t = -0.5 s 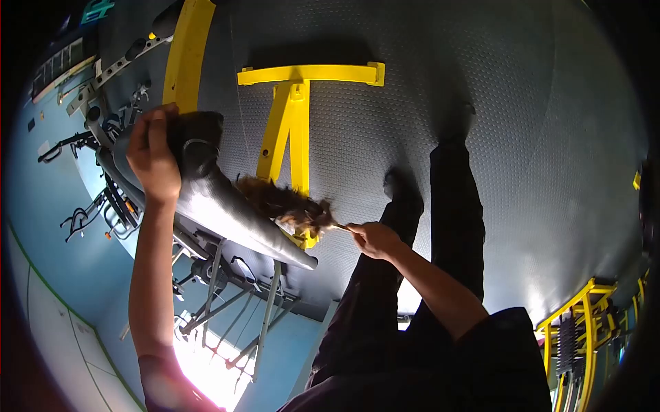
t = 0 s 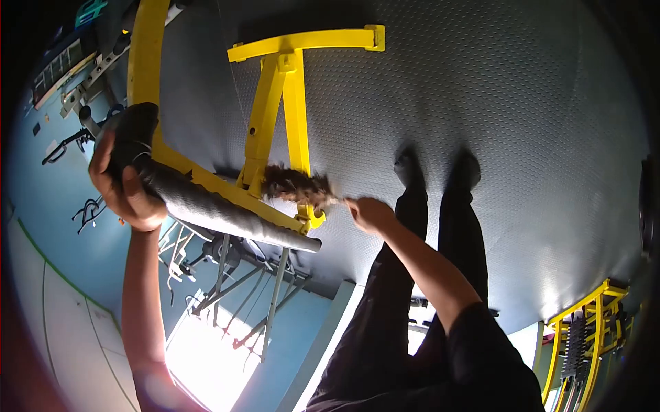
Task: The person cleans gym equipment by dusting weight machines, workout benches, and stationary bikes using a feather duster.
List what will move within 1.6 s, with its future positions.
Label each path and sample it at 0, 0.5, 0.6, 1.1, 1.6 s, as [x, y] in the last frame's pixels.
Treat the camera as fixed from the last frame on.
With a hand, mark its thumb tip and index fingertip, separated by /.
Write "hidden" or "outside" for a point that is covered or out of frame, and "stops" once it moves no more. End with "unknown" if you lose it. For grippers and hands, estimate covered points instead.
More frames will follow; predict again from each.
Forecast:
brown feather duster: [301, 188] [331, 209] [327, 199] [318, 178] [301, 223]
left hand: [127, 171]/[111, 131] [123, 170]/[107, 131] [125, 173]/[110, 131] [125, 172]/[109, 134] [124, 175]/[108, 147]
right hand: [356, 209]/[349, 206] [361, 207]/[360, 204] [364, 211]/[365, 208] [328, 227]/[330, 220] [334, 253]/[335, 252]

